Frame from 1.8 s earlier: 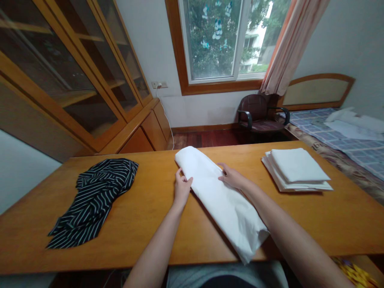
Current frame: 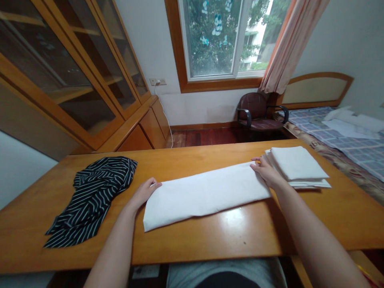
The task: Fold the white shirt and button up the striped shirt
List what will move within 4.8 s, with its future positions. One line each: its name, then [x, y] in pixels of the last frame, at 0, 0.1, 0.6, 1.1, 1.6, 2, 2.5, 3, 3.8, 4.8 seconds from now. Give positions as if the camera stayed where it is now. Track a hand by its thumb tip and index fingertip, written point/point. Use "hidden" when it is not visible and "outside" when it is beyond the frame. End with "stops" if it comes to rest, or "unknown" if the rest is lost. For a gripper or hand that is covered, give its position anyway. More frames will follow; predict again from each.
left hand: [162, 182]/[156, 187] [162, 181]/[158, 184] [155, 182]/[151, 174] [179, 184]/[179, 174] [191, 190]/[188, 177] [176, 184]/[169, 176] [188, 186]/[184, 175] [162, 187]/[156, 179] [163, 185]/[157, 177] [170, 186]/[165, 176]
right hand: [251, 164]/[251, 159] [251, 165]/[252, 159] [248, 168]/[249, 159] [233, 165]/[234, 154] [222, 180]/[221, 170] [244, 170]/[243, 160] [209, 188]/[208, 175] [238, 173]/[236, 165] [236, 174]/[237, 164] [239, 172]/[240, 164]

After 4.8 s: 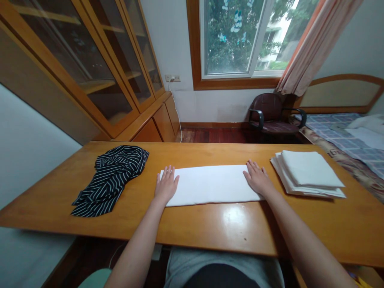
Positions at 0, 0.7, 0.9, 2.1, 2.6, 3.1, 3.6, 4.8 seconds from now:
white folded shirt: [211, 185] [210, 185] [211, 185] [210, 184] [205, 172] [199, 178] [203, 180] [209, 182]
left hand: [178, 177]/[174, 168] [177, 177]/[173, 167] [178, 176]/[173, 168] [194, 199]/[194, 182] [198, 186]/[193, 173] [215, 216]/[213, 197] [185, 186]/[187, 176] [203, 174]/[202, 164]
right hand: [246, 172]/[247, 164] [206, 183]/[206, 171] [239, 174]/[242, 164] [230, 180]/[225, 177] [230, 190]/[225, 187] [221, 182]/[222, 172] [220, 178]/[220, 168] [209, 174]/[210, 164]

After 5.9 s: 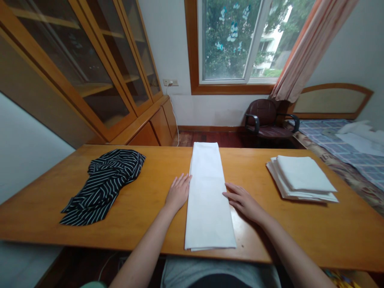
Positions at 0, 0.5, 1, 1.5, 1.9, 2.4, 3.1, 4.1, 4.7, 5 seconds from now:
white folded shirt: [207, 187] [207, 188] [208, 188] [208, 187] [210, 188] [209, 180] stops
left hand: [187, 185]/[192, 176] [188, 187]/[194, 179] [183, 199]/[196, 194] [191, 221]/[201, 207] [195, 217]/[205, 211] [198, 207]/[202, 206] [200, 190]/[194, 180] [207, 193]/[208, 181] [197, 187]/[198, 177] [188, 185]/[193, 177]
right hand: [231, 201]/[223, 194] [228, 217]/[218, 208] [225, 214]/[218, 208] [228, 203]/[221, 201] [229, 217]/[219, 213] [226, 202]/[224, 203] [222, 192]/[227, 176] [215, 195]/[209, 184] [221, 201]/[219, 185] [228, 201]/[223, 187]

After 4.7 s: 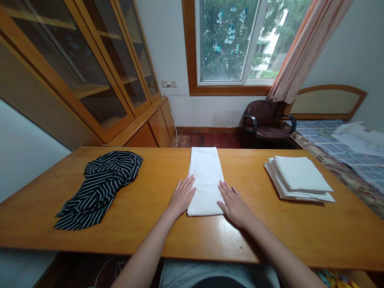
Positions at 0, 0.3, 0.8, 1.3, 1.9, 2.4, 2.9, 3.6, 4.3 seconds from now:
white folded shirt: [206, 180] [206, 180] [207, 180] [206, 180] [206, 180] [207, 180] [206, 186] [201, 184] [202, 187]
left hand: [195, 189]/[196, 178] [186, 186]/[191, 179] [188, 186]/[187, 178] [188, 188]/[193, 185] [186, 207]/[198, 193] [189, 195]/[201, 192] [190, 194]/[193, 193] [190, 183]/[188, 178] [192, 199]/[181, 181]
right hand: [219, 202]/[218, 186] [226, 202]/[221, 188] [228, 201]/[223, 192] [224, 215]/[218, 201] [228, 209]/[220, 204] [229, 211]/[222, 199] unknown

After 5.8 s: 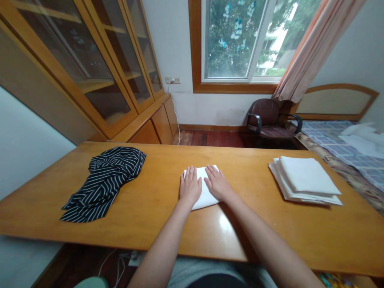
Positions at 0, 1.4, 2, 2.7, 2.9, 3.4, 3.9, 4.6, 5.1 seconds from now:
white folded shirt: [202, 187] [205, 187] [204, 187] [210, 189] [210, 190] [213, 191] [213, 192] stops
left hand: [201, 178]/[198, 168] [185, 177]/[184, 169] [183, 177]/[185, 170] [190, 179]/[190, 171] [191, 180]/[192, 171] [188, 178]/[193, 171] [191, 174]/[196, 171] [191, 175]/[196, 174] [191, 175]/[195, 175]
right hand: [205, 179]/[205, 168] [224, 180]/[220, 175] [225, 182]/[220, 178] [229, 179]/[224, 172] [228, 179]/[224, 172] [230, 177]/[224, 170] [227, 173]/[222, 170] stops

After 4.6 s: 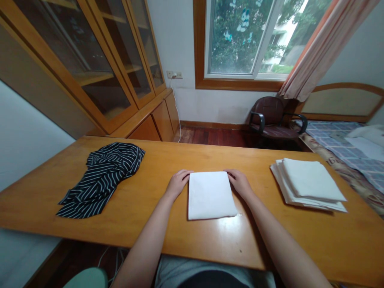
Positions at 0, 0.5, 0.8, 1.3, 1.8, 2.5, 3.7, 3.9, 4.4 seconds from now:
left hand: [190, 175]/[195, 173] [189, 175]/[193, 174] [189, 175]/[193, 174] [185, 172]/[190, 169] [205, 183]/[203, 172] [205, 184]/[202, 172] [202, 180]/[202, 170] [201, 181]/[203, 170] [207, 199]/[210, 188]
right hand: [227, 174]/[223, 172] [227, 174]/[223, 173] [227, 174]/[223, 173] [229, 173]/[224, 168] [210, 183]/[211, 173] [212, 183]/[215, 172] [228, 179]/[226, 172] [218, 181]/[216, 173] [217, 182]/[217, 174]

